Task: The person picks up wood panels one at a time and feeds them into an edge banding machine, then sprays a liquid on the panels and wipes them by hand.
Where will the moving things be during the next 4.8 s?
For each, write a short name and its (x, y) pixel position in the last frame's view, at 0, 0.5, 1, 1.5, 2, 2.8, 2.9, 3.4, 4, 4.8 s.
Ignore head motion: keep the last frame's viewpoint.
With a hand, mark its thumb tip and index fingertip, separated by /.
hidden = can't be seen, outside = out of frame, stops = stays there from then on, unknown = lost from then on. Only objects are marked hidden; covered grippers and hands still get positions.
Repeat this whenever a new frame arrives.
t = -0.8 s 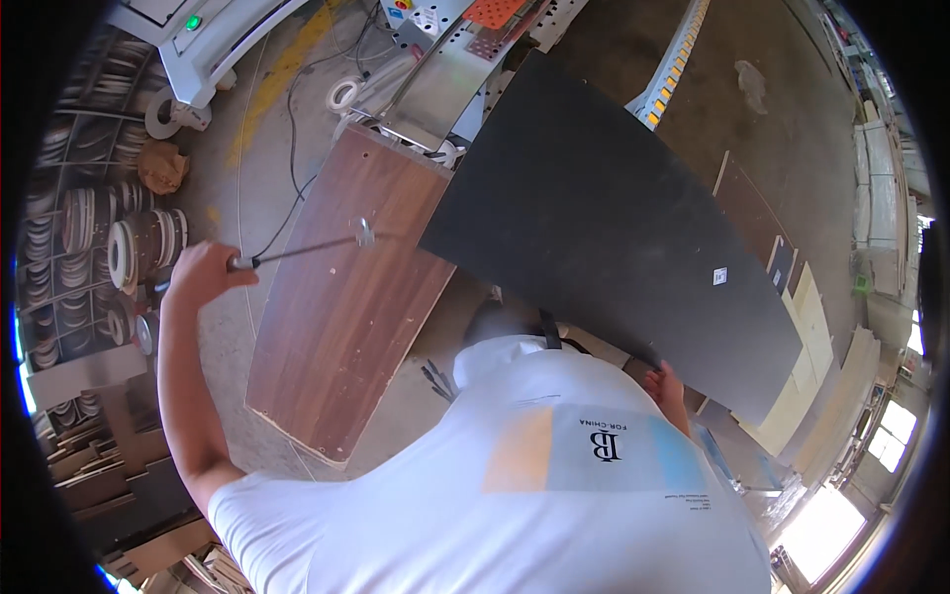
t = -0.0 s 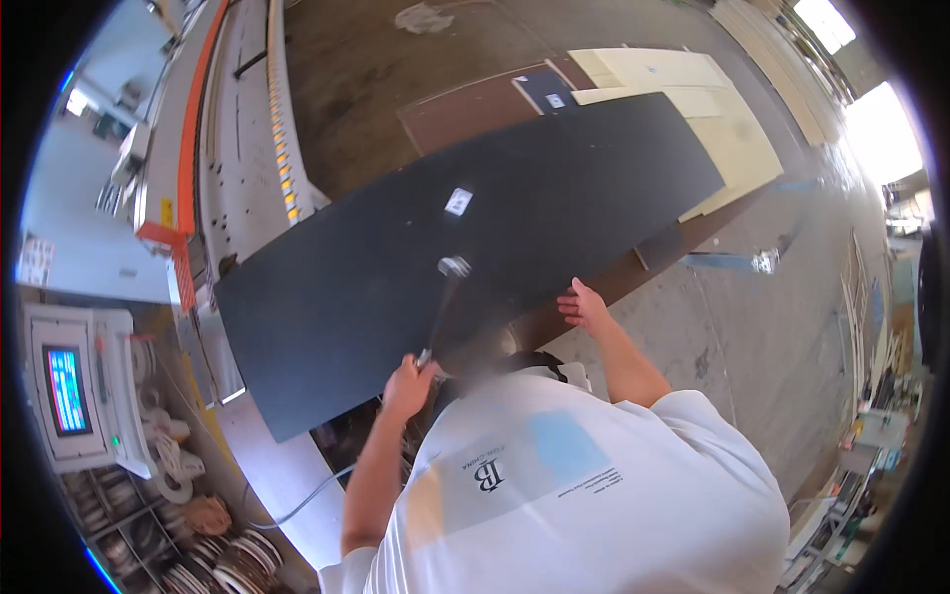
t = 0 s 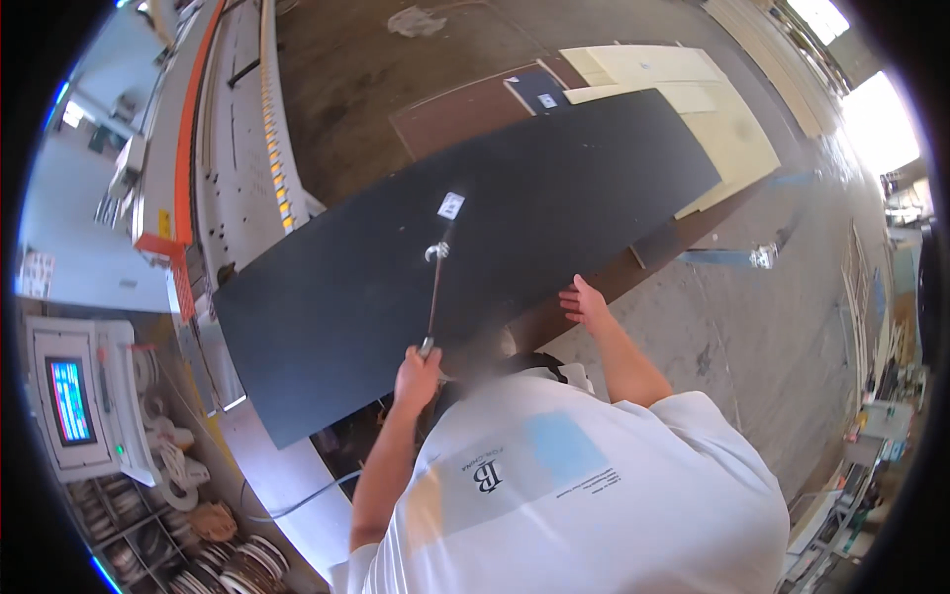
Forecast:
large black wood panel: (468, 245) (482, 237) (470, 248) (450, 252) (424, 253) (453, 261) (416, 268) (400, 251) (360, 248) (329, 220)
metal spray gun with long nozzle and hose: (435, 304) (483, 382) (438, 401) (288, 507) (135, 489) (111, 425) stops
left hand: (439, 361)/(423, 358) (483, 398)/(466, 392) (451, 399)/(447, 406) (337, 516)/(338, 522) (168, 465)/(168, 472) (313, 381)/(289, 365) (338, 381)/(316, 362) (303, 352)/(285, 335) (260, 347)/(248, 340) (242, 311)/(231, 306)
right hand: (574, 278)/(568, 289) (611, 254)/(596, 261) (595, 251)/(582, 259) (597, 249)/(589, 257) (594, 249)/(589, 260) (640, 244)/(628, 251) (628, 239)/(623, 251) (622, 244)/(623, 253) (563, 262)/(576, 232) (526, 180)/(529, 194)

